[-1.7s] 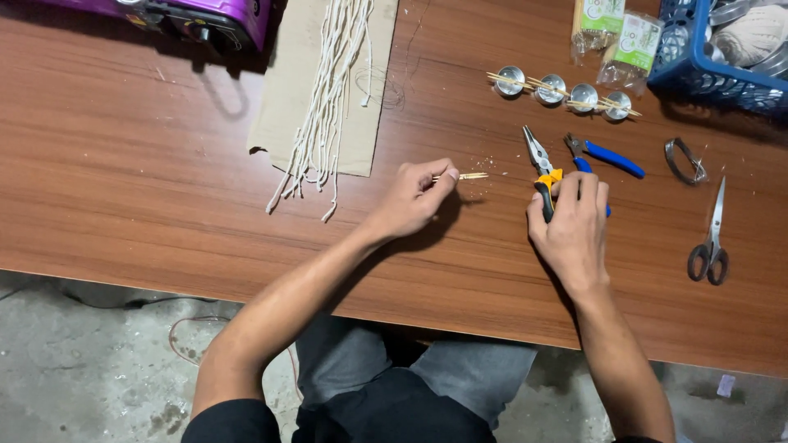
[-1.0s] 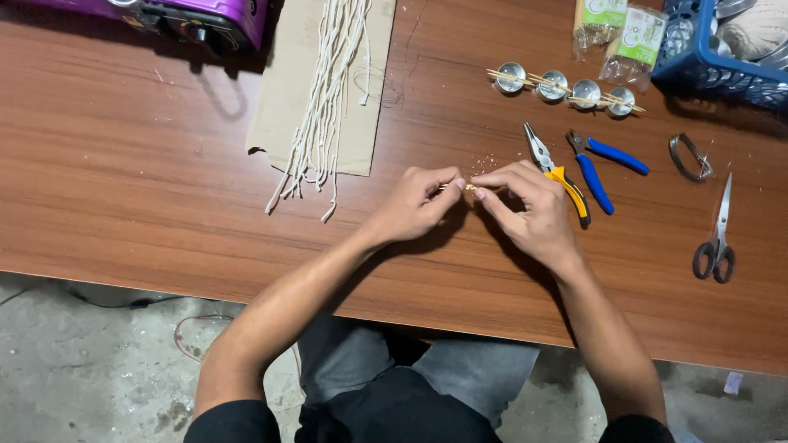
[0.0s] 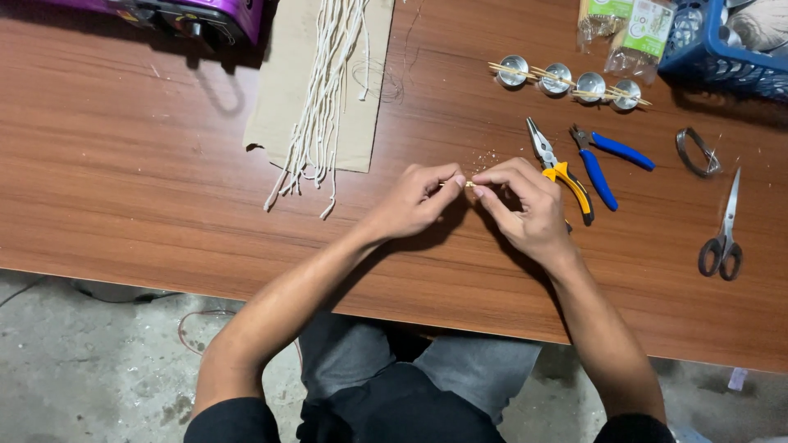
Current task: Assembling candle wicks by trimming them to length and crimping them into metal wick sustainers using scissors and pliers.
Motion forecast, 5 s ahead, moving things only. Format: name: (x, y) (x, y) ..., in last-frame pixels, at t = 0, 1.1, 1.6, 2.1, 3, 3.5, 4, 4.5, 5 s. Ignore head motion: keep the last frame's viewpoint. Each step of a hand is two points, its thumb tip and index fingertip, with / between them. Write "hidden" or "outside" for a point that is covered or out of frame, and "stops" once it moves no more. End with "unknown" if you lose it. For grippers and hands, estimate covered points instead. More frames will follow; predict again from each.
yellow and black needle-nose pliers: (558, 170) (558, 170) (558, 170) (558, 170) (555, 174) (561, 170) (541, 183) (562, 165) (586, 149)
toothpick holder with short wick: (467, 183) (467, 185) (465, 186) (468, 186) (456, 169) (457, 168) (462, 175) (448, 156) (448, 157)
left hand: (467, 179)/(455, 202) (466, 180)/(452, 201) (465, 179)/(450, 202) (466, 182)/(454, 202) (449, 167)/(445, 190) (451, 165)/(446, 187) (455, 171)/(445, 192) (440, 153)/(438, 178) (441, 153)/(439, 179)
right hand: (476, 184)/(472, 181) (472, 192)/(474, 182) (469, 187)/(469, 184) (473, 188)/(471, 181) (551, 195)/(579, 187) (559, 189)/(576, 192) (546, 200)/(558, 199) (562, 181)/(580, 189) (581, 180)/(561, 154)

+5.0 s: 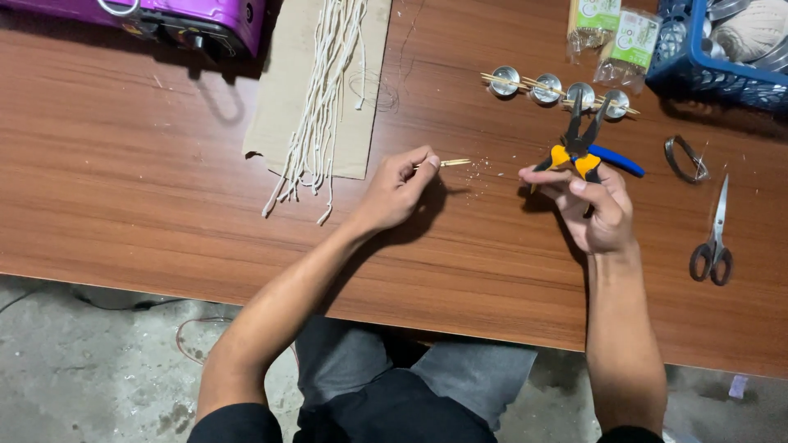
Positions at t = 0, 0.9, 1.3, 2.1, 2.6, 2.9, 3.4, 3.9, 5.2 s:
yellow and black needle-nose pliers: (575, 155) (520, 184) (522, 185) (524, 186) (523, 188) (525, 188) (524, 189) (524, 190) (512, 178)
toothpick holder with short wick: (442, 164) (452, 177) (452, 178) (453, 180) (454, 181) (455, 183) (455, 182) (456, 183) (438, 153)
left hand: (436, 160)/(434, 185) (447, 172)/(428, 194) (447, 174)/(428, 194) (448, 175)/(428, 195) (449, 176)/(427, 195) (451, 177)/(429, 196) (451, 177)/(431, 198) (451, 178)/(435, 201) (431, 150)/(437, 179)
right hand: (572, 185)/(552, 161) (511, 204)/(539, 206) (513, 205)/(540, 210) (513, 205)/(545, 206) (512, 204)/(544, 213) (517, 207)/(543, 209) (517, 205)/(548, 215) (516, 207)/(547, 213) (519, 178)/(505, 212)

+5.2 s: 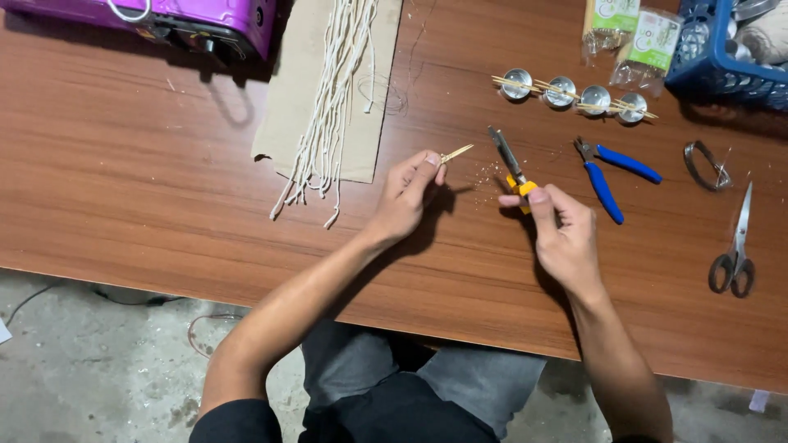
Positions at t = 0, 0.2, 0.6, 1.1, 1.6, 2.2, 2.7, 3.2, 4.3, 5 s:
yellow and black needle-nose pliers: (522, 186) (515, 183) (496, 191) (495, 192) (493, 194) (492, 197) (491, 198) (493, 197) (490, 204) (483, 211)
right hand: (529, 186)/(514, 219) (512, 192)/(519, 215) (493, 205)/(498, 219) (491, 205)/(502, 224) (490, 206)/(503, 226) (494, 207)/(506, 227) (497, 208)/(504, 228) (496, 207)/(504, 228) (497, 213)/(507, 235) (501, 210)/(489, 235)

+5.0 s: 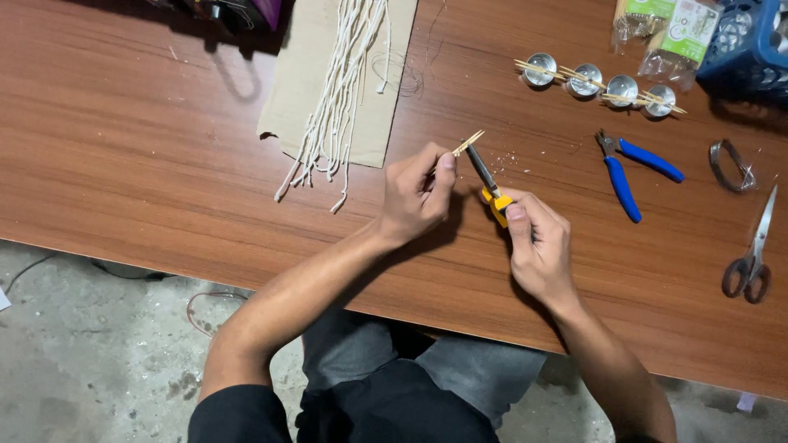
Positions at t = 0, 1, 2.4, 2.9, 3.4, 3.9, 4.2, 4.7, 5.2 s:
yellow and black needle-nose pliers: (497, 202) (497, 200) (500, 204) (503, 197) (500, 204) (505, 198) (503, 201) (508, 197) (559, 169)
toothpick holder with short wick: (459, 150) (466, 154) (470, 161) (469, 157) (472, 162) (475, 159) stops
left hand: (449, 156)/(454, 178) (458, 158)/(460, 178) (465, 163)/(464, 185) (459, 160)/(461, 182) (469, 160)/(469, 186) (475, 155)/(473, 180) (474, 159)/(470, 184) (476, 158)/(472, 183) (470, 159)/(471, 175)
right hand: (516, 202)/(501, 226) (512, 201)/(498, 226) (518, 204)/(496, 230) (522, 197)/(497, 220) (518, 202)/(494, 228) (522, 194)/(494, 210) (521, 197)/(494, 221) (526, 192)/(500, 212) (574, 172)/(545, 187)

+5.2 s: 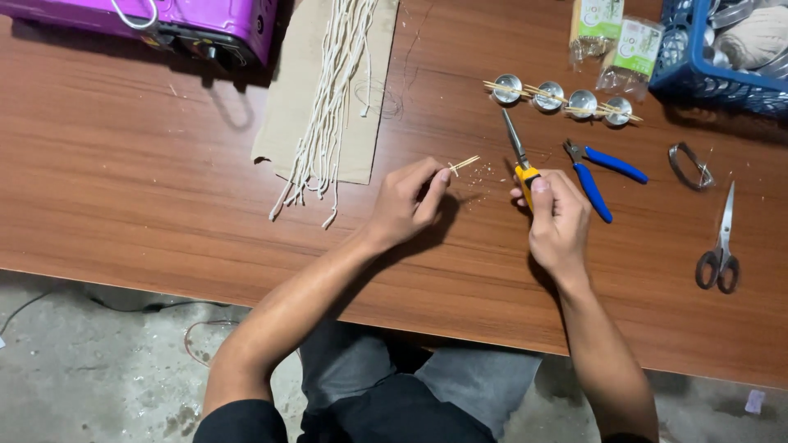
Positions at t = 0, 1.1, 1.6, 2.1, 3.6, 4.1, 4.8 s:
yellow and black needle-nose pliers: (527, 175) (546, 162) (548, 161) (575, 189) (596, 191) stops
toothpick holder with short wick: (453, 169) (453, 175) (456, 182) (458, 183) (466, 192) (454, 170) (455, 172)
left hand: (447, 171)/(450, 185) (444, 174)/(439, 197) (450, 179)/(441, 204) (452, 183)/(443, 205) (459, 190)/(445, 206) (443, 170)/(437, 191) (447, 171)/(430, 195)
right hand: (542, 177)/(519, 193) (534, 170)/(553, 181) (536, 170)/(557, 171) (560, 193)/(588, 183) (487, 199)/(482, 192) (707, 89)/(707, 87) outside

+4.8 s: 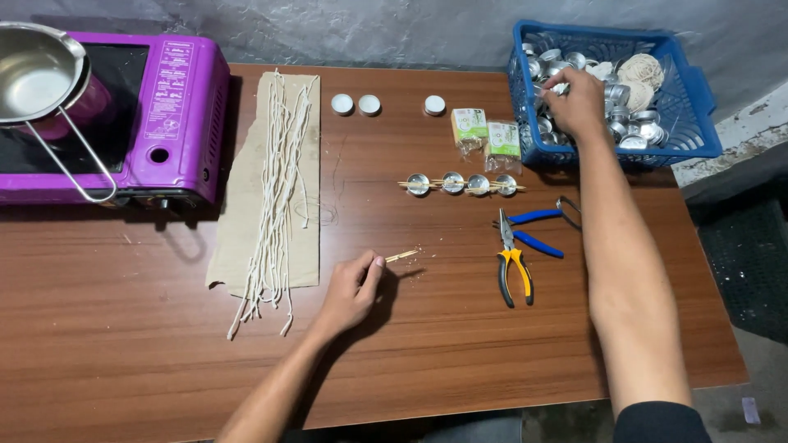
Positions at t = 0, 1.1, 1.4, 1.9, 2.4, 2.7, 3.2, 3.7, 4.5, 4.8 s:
toothpick holder with short wick: (389, 260) (358, 238) (357, 237) (361, 237) (363, 242) (367, 242) (381, 178) (381, 182) stops
aluminium tealight cup: (558, 90) (405, 225) (382, 193) (383, 184) stops
left hand: (382, 260)/(373, 283) (347, 243)/(356, 262) (348, 240)/(356, 260) (353, 241)/(360, 262) (357, 243)/(363, 261) (357, 244)/(364, 260) (350, 243)/(364, 256) (356, 245)/(366, 257) stops
right hand: (542, 92)/(546, 94) (411, 216)/(406, 207) (384, 185)/(383, 181) (387, 176)/(383, 167) (382, 236)/(378, 226) (387, 238)/(385, 232) (395, 184)/(392, 174) (395, 188)/(389, 179) (386, 201)/(388, 169) (382, 203)/(385, 177)

